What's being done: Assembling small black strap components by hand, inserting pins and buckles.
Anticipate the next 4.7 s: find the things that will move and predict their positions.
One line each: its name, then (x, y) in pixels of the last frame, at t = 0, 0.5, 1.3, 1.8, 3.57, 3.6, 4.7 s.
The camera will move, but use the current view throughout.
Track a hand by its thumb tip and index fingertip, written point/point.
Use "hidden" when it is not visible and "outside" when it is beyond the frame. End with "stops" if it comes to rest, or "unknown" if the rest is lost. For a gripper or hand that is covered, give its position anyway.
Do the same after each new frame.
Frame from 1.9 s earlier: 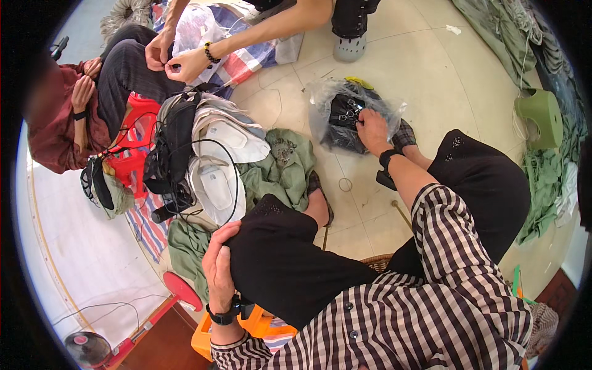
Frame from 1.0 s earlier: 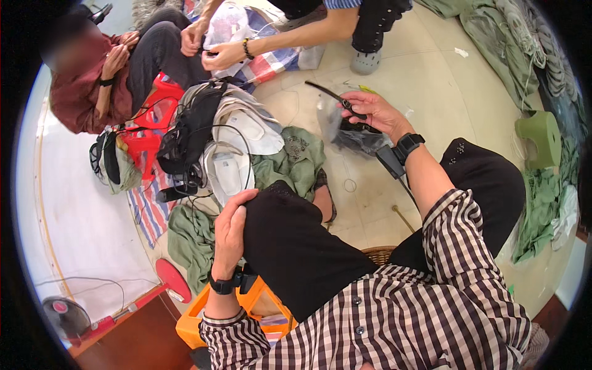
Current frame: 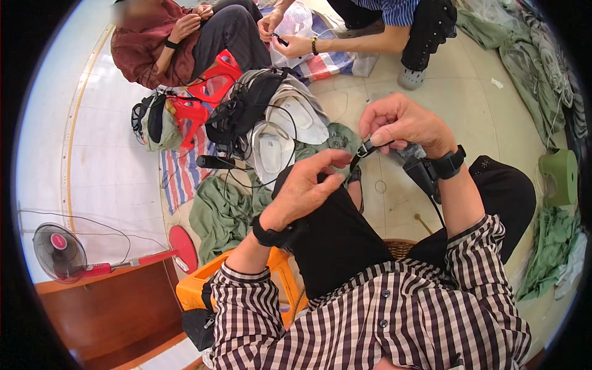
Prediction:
black strap with silver buckle: (359, 155) (354, 153) (343, 130) (342, 124) (369, 102) (369, 103) (369, 136)
left hand: (337, 173)/(342, 152) (354, 169)/(358, 168) (344, 159)/(348, 155) (347, 161)/(351, 158) (301, 157)/(309, 149) (290, 158)/(297, 150) (309, 194)/(307, 198)
right hand: (372, 142)/(365, 137) (365, 101)/(359, 100) (341, 120)/(339, 129) (341, 131)/(338, 133) (370, 114)/(363, 114) (371, 114)/(365, 114) (373, 149)/(370, 152)

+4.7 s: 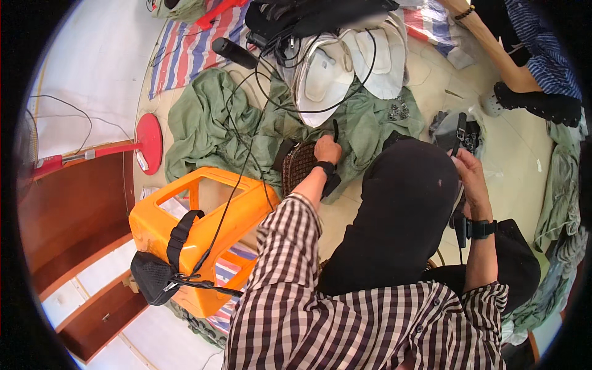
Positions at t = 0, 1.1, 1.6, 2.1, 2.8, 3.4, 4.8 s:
black strap with silver buckle: (458, 143) (555, 215) (548, 206) (538, 198) (535, 192) (535, 191) hidden
black strap: (336, 132) (558, 212) (539, 183) (529, 175) (530, 172) (530, 170) (514, 119)
left hand: (335, 143)/(330, 146) (557, 213)/(557, 213) (539, 180)/(538, 181) (530, 171)/(530, 173) (529, 180)/(529, 175) (526, 184)/(528, 179) (517, 117)/(513, 119)
right hand: (453, 158)/(448, 158) (543, 236)/(538, 229) (542, 220)/(535, 219) (536, 208)/(528, 210) (528, 210)/(523, 217) (525, 214)/(523, 221) (465, 142)/(463, 141)

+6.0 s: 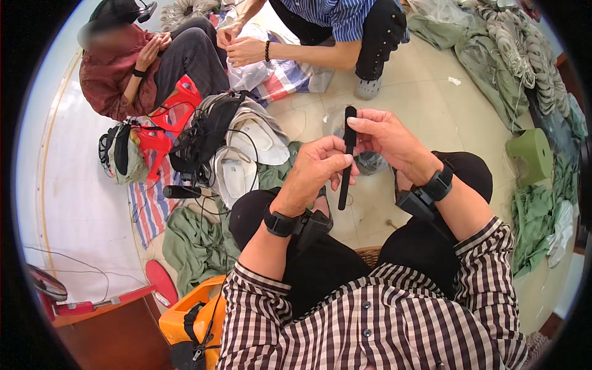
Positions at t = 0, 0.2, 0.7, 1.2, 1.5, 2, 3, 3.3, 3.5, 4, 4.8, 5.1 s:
black strap: (348, 157) (351, 156) (345, 162) (335, 161) (343, 163) (335, 168) (242, 148) (274, 162) (278, 152) (278, 145) (274, 150) (247, 142)
left hand: (347, 156)/(351, 156) (351, 160)/(354, 159) (348, 160)/(354, 157) (335, 156)/(343, 143) (341, 163)/(349, 146) (341, 163)/(344, 151) (232, 134)/(235, 123) (271, 155)/(267, 138) (276, 147)/(279, 137) (274, 148)/(280, 137) (271, 140)/(278, 135) (240, 136)/(243, 127)
right hand: (351, 116)/(350, 128) (370, 106)/(363, 116) (368, 138)/(361, 135) (368, 154)/(359, 152) (363, 158)/(353, 155) (358, 159)/(345, 153) (318, 171)/(318, 174) (300, 171)/(302, 173) (300, 164)/(301, 162) (313, 170)/(310, 169) (295, 168)/(295, 165) (295, 155)/(295, 156)

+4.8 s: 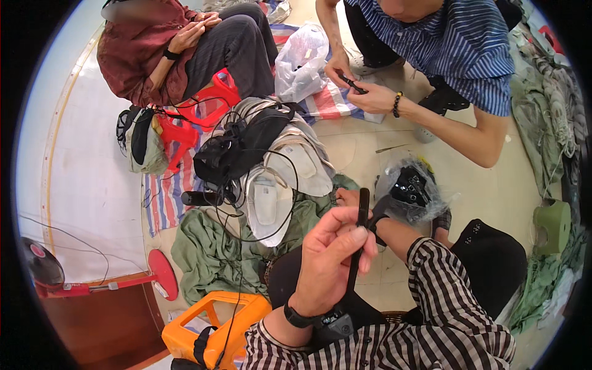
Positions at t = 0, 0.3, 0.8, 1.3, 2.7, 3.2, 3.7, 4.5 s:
black strap: (359, 239) (324, 218) (345, 217) (346, 210) (361, 210) (375, 221) (398, 254) (407, 266)
small silver metal buckle: hidden hidden (357, 195) hidden hidden hidden (441, 249) (443, 250)
left hand: (359, 227)/(365, 215) (318, 211)/(321, 192) (342, 197)/(346, 183) (346, 191)/(348, 177) (367, 193)/(367, 181) (382, 206)/(386, 195) (407, 245)/(413, 231) (412, 257)/(420, 249)
right hand: (339, 200)/(340, 197) (344, 189)/(344, 189) (359, 193)/(354, 192) (436, 206)/(431, 201) (430, 221)/(427, 216) (411, 220)/(407, 216) (446, 258)/(439, 240) (445, 258)/(442, 252)

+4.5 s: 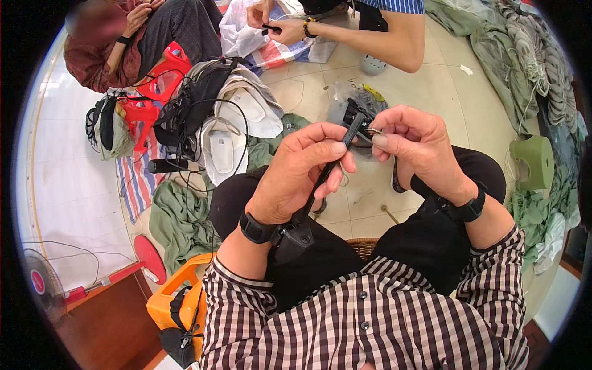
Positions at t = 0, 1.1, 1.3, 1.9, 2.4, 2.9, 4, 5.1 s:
black strap: (337, 155) (334, 164) (334, 164) (340, 166) (344, 167) (346, 174) (357, 170) (340, 169)
small silver metal buckle: (375, 131) (359, 149) (359, 147) (372, 129) (368, 140) (364, 156) (379, 146) hidden
left hand: (337, 141)/(348, 135) (350, 147)/(348, 152) (351, 147)/(350, 150) (347, 146)/(359, 147) (348, 149)/(359, 152) (353, 150)/(364, 158) (357, 166)/(369, 160) (343, 153)/(352, 139)
right hand: (381, 140)/(375, 134) (366, 162)/(363, 139) (367, 158)/(366, 136) (381, 135)/(374, 119) (381, 138)/(369, 130) (372, 159)/(362, 148) (388, 148)/(375, 136) (380, 135)/(369, 125)

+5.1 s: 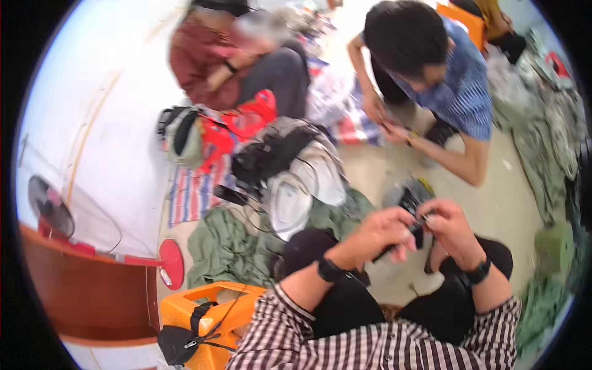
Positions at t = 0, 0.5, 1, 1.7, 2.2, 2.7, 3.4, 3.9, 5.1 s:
black strap: (400, 239) (406, 223) (409, 219) (401, 213) (407, 218) (404, 218) (405, 221) (403, 224) (402, 231)
left hand: (406, 228)/(412, 220) (411, 215)/(417, 214) (409, 213)/(411, 217) (401, 209)/(404, 209) (404, 218)/(404, 215) (403, 216)/(409, 204) (408, 217)/(411, 210) (405, 216)/(411, 213) (407, 223)/(409, 223)
right hand: (430, 220)/(424, 212) (428, 205)/(424, 198) (432, 200)/(428, 197) (426, 198)/(417, 193) (429, 205)/(419, 196) (424, 207)/(420, 198) (425, 211)/(420, 202) (423, 214)/(419, 207) (424, 218)/(419, 211)

